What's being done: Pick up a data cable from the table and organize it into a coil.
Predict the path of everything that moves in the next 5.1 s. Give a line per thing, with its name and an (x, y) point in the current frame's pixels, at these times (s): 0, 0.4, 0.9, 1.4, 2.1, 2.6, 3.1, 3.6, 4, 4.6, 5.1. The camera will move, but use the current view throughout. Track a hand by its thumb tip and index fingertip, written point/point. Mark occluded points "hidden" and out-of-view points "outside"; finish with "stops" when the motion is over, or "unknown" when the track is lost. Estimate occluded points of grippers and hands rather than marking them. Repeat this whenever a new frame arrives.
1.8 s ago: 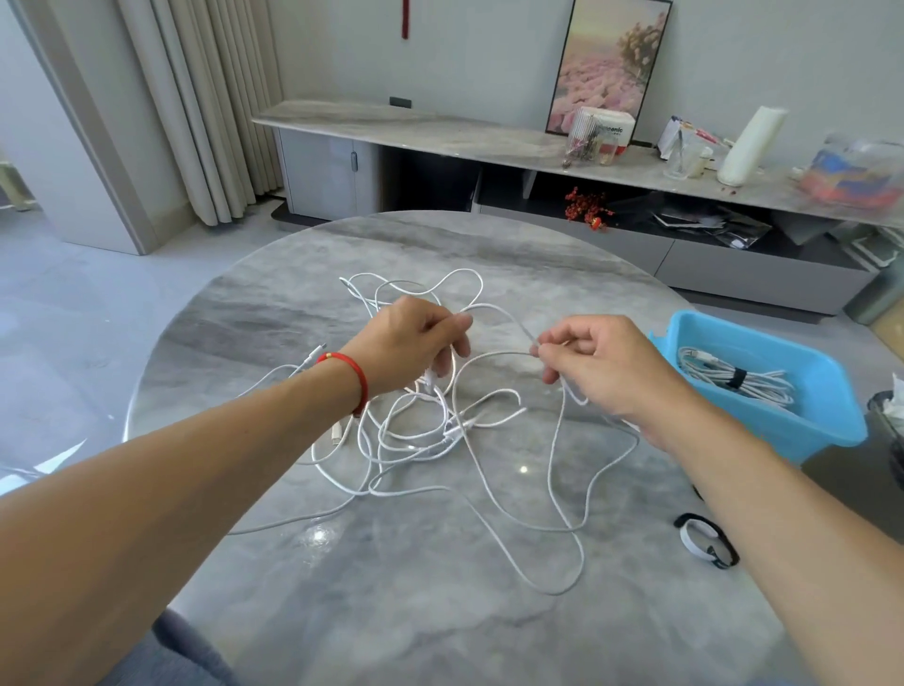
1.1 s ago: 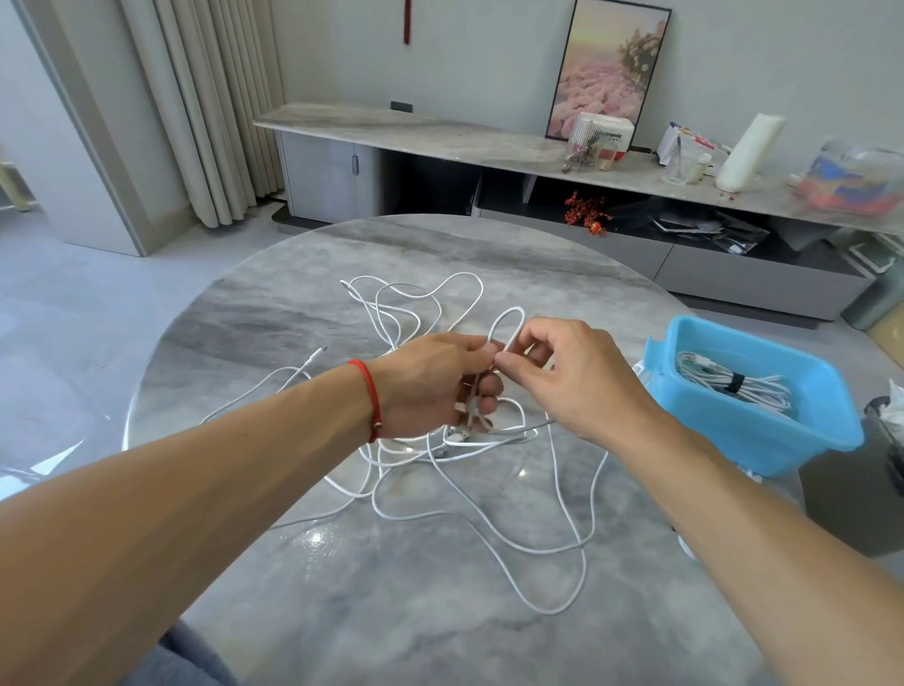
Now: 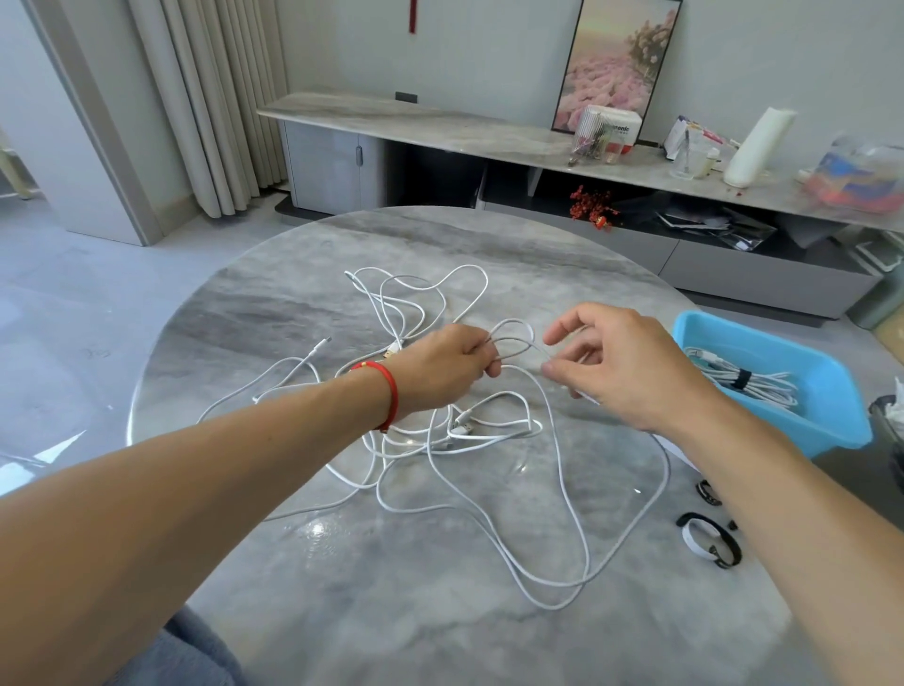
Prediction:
white data cable: (497, 347) (510, 346) (512, 356) (514, 357) (461, 342) (494, 387) (511, 353) (531, 357) (534, 354) (441, 313) (476, 353)
left hand: (494, 348)/(494, 376) (509, 347)/(512, 373) (523, 347)/(527, 379) (527, 365)/(539, 388) (481, 339)/(487, 350) (519, 389)/(521, 413) (512, 348)/(512, 383) (532, 353)/(534, 382) (540, 352)/(546, 383) (452, 290)/(456, 289) (492, 344)/(487, 365)
right hand: (539, 368)/(550, 351) (549, 341)/(552, 346) (535, 350)/(547, 348) (528, 339)/(552, 347) (482, 409)/(508, 432) (477, 410)/(512, 388) (557, 347)/(572, 360) (558, 320)/(564, 333) (556, 310)/(563, 321) (433, 420)/(421, 453) (476, 395)/(498, 393)

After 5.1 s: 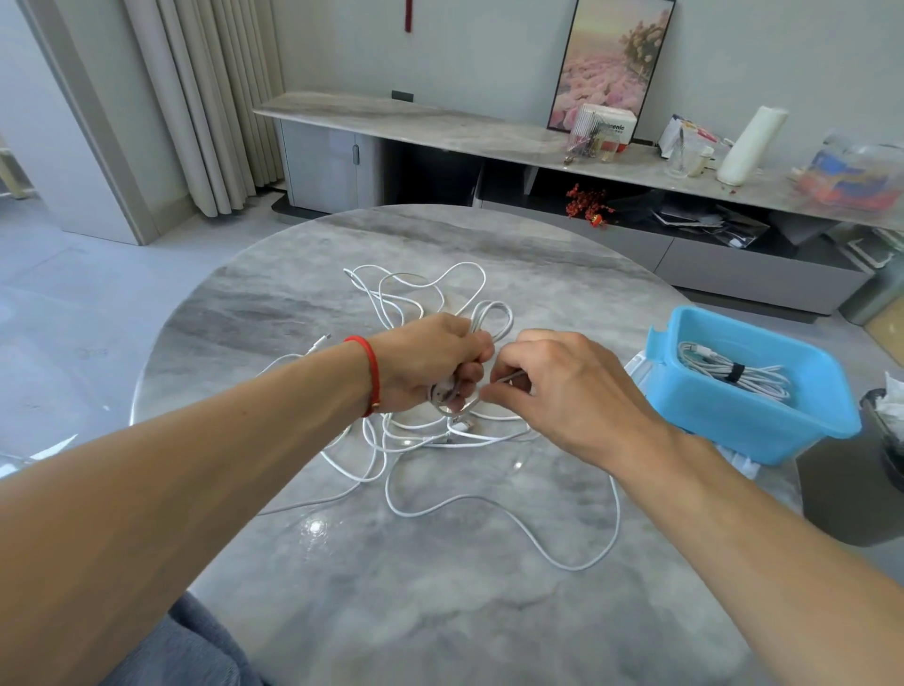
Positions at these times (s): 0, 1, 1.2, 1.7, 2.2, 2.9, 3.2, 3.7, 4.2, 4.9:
white data cable: (475, 347) (513, 348) (521, 343) (529, 341) (528, 349) (527, 356) (485, 292) (475, 312) (501, 373) (516, 350)
left hand: (491, 339)/(486, 358) (511, 343)/(509, 378) (521, 335)/(517, 372) (528, 332)/(529, 362) (532, 344)/(534, 377) (522, 364)/(509, 390) (497, 277)/(501, 299) (482, 308)/(484, 330) (532, 308)/(536, 368) (537, 353)/(484, 384)
right hand: (476, 388)/(497, 386) (534, 353)/(555, 358) (549, 336)/(550, 337) (558, 311)/(568, 296) (554, 320)/(544, 316) (546, 328)/(545, 351) (506, 356)/(480, 409) (480, 385)/(493, 415) (473, 379)/(524, 347) (554, 344)/(562, 358)

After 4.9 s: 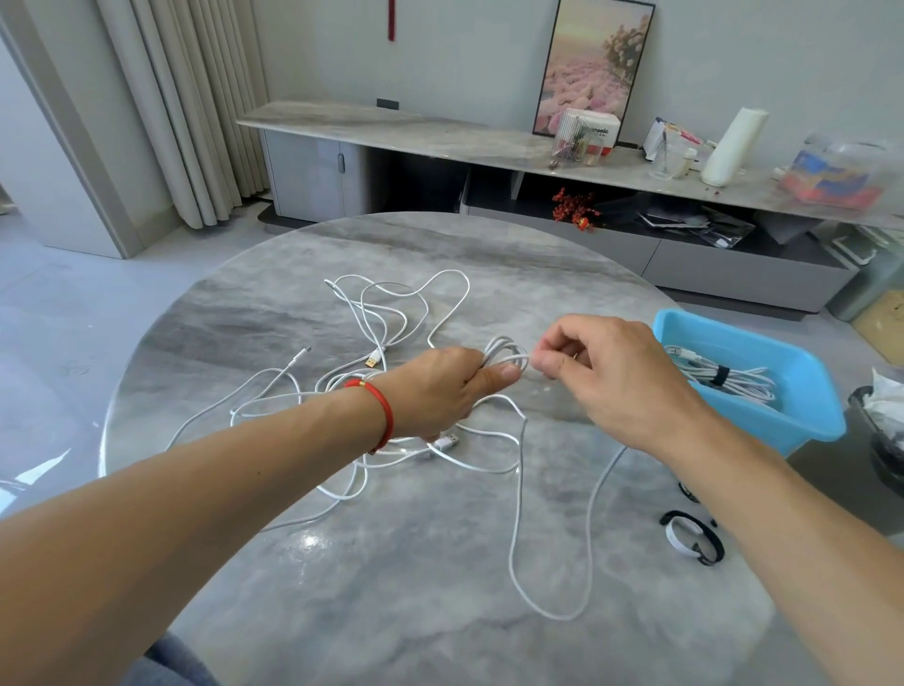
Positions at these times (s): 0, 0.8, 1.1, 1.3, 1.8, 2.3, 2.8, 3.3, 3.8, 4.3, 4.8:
white data cable: (494, 361) (513, 349) (463, 308) (432, 303) (432, 293) (513, 352) (490, 335) (496, 348) (520, 358) (524, 349) (540, 371)
left hand: (516, 364)/(464, 396) (543, 368)/(501, 384) (490, 302)/(467, 353) (461, 277)/(449, 314) (452, 281)/(423, 322) (543, 341)/(519, 402) (520, 338)/(474, 359) (515, 348)/(464, 379) (543, 338)/(531, 390) (551, 318)/(521, 381) (585, 373)/(528, 404)
right hand: (533, 354)/(540, 368) (543, 317)/(543, 324) (496, 390)/(493, 388) (480, 403)/(487, 409) (462, 406)/(468, 419) (515, 358)/(544, 381) (541, 336)/(540, 371) (554, 350)/(548, 367) (554, 340)/(551, 346) (561, 331)/(559, 338) (588, 339)/(526, 313)

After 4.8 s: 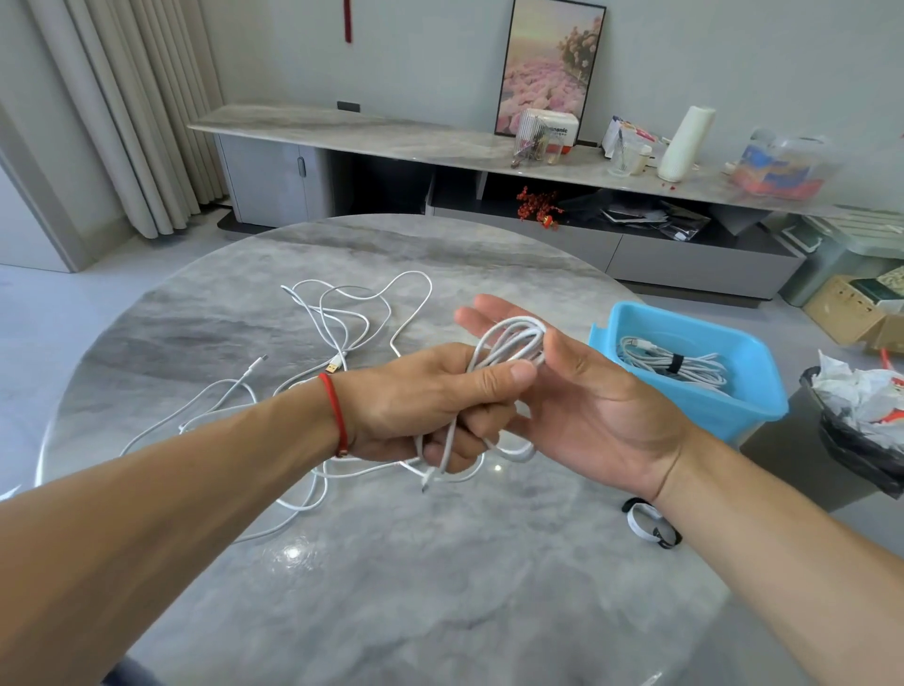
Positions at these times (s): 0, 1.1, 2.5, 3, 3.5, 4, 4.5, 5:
white data cable: (487, 368) (476, 364) (461, 402) (473, 405) (464, 400) (470, 398) (453, 389) (450, 396)
left hand: (530, 367)/(476, 402) (512, 340)/(469, 419) (502, 374)/(488, 428) (509, 421)/(483, 443) (492, 413)/(472, 432) (506, 397)/(507, 420) (479, 390)/(471, 401) (477, 399)/(475, 410)
right hand: (531, 334)/(473, 311) (512, 330)/(485, 301) (446, 435)/(485, 426) (522, 393)/(541, 403) (516, 385)/(518, 392) (509, 375)/(511, 392) (496, 369)/(508, 393) (475, 425)/(480, 422)

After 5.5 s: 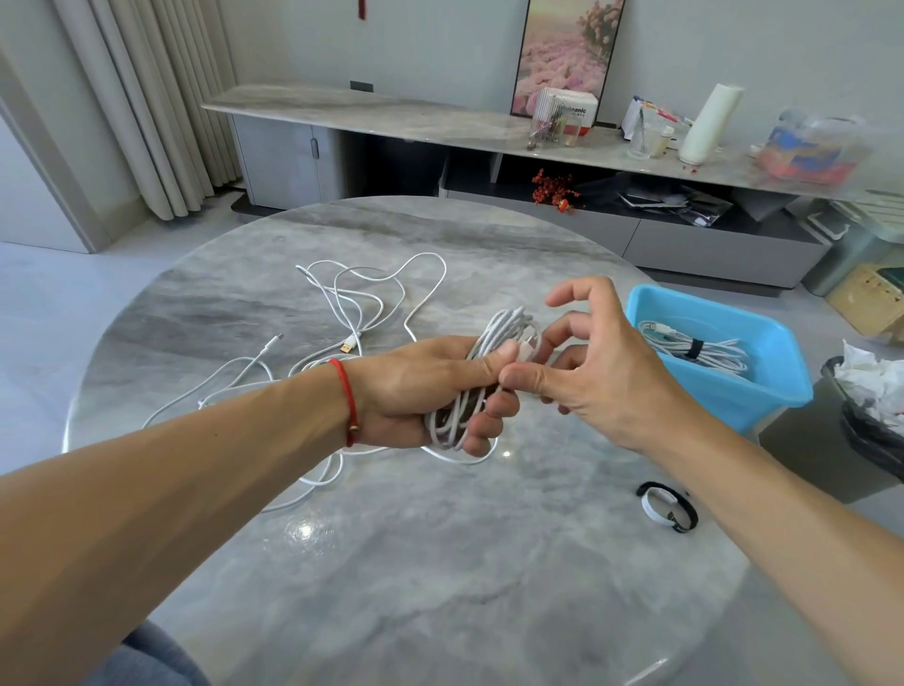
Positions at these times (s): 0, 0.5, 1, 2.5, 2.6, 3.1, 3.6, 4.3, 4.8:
white data cable: (483, 371) (527, 369) (538, 366) (598, 438) (599, 437) (607, 462) (611, 448) (613, 459) (606, 455)
black velcro cable tie: hidden hidden hidden (672, 461) (676, 445) (613, 419) (612, 429) (612, 427) (602, 459)
left hand: (522, 350)/(509, 385) (579, 354)/(536, 400) (597, 367)/(562, 385) (585, 437)/(581, 468) (583, 439)/(583, 465) (607, 456)/(578, 489) (611, 448)/(626, 482) (627, 452)/(626, 485) (600, 434)/(607, 476)
right hand: (498, 372)/(547, 303) (554, 332)/(503, 341) (557, 267)/(541, 323) (699, 480)/(703, 486) (708, 464)/(713, 471) (633, 429)/(656, 449) (622, 456)/(623, 448) (636, 459)/(635, 425) (621, 466)/(612, 435)

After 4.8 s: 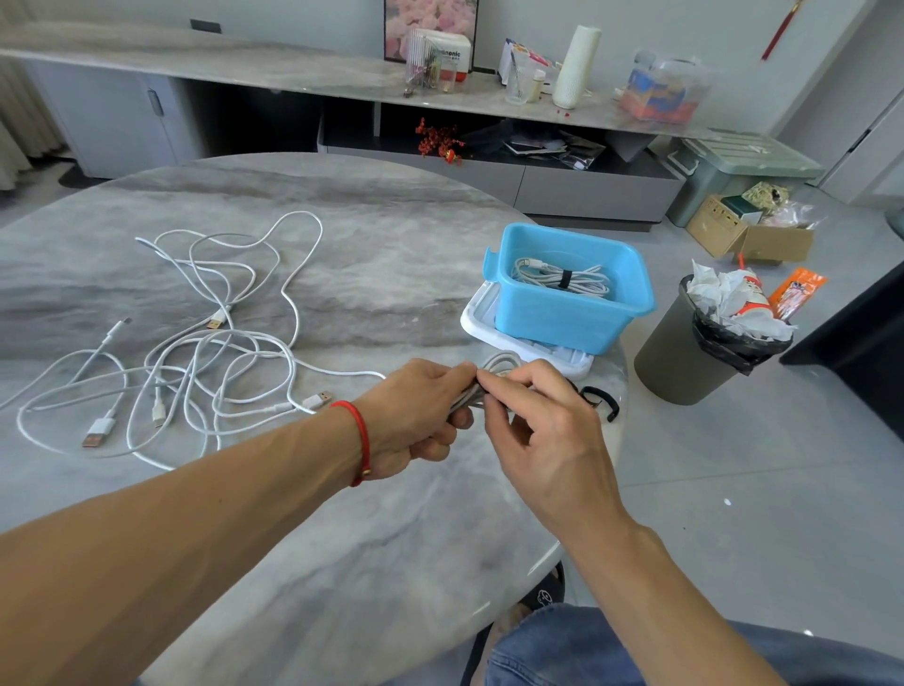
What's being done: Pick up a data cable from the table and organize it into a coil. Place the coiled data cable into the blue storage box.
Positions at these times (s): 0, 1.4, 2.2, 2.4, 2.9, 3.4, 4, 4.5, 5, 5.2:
white data cable: (480, 385) (524, 460) (506, 410) (487, 417) (502, 418) (633, 256) (612, 253) (602, 263) (553, 241) (553, 241)
black velcro cable tie: (477, 389) hidden (507, 412) (494, 407) (496, 413) (590, 276) (591, 272) (580, 287) (572, 281) (569, 278)
left hand: (475, 366)/(484, 404) (508, 448)/(497, 440) (489, 405)/(485, 381) (482, 412)/(473, 384) (487, 393)/(472, 395) (568, 288)/(550, 278) (549, 260)/(561, 252) (543, 269)/(544, 269) (382, 300)/(413, 291) (293, 343)/(313, 327)
right hand: (493, 391)/(483, 364) (509, 411)/(501, 408) (517, 399)/(518, 402) (510, 414)/(508, 411) (500, 420)/(511, 427) (567, 298)/(566, 278) (593, 271)/(586, 265) (603, 281)/(590, 310) (538, 277)/(545, 304) (430, 298)/(418, 299)

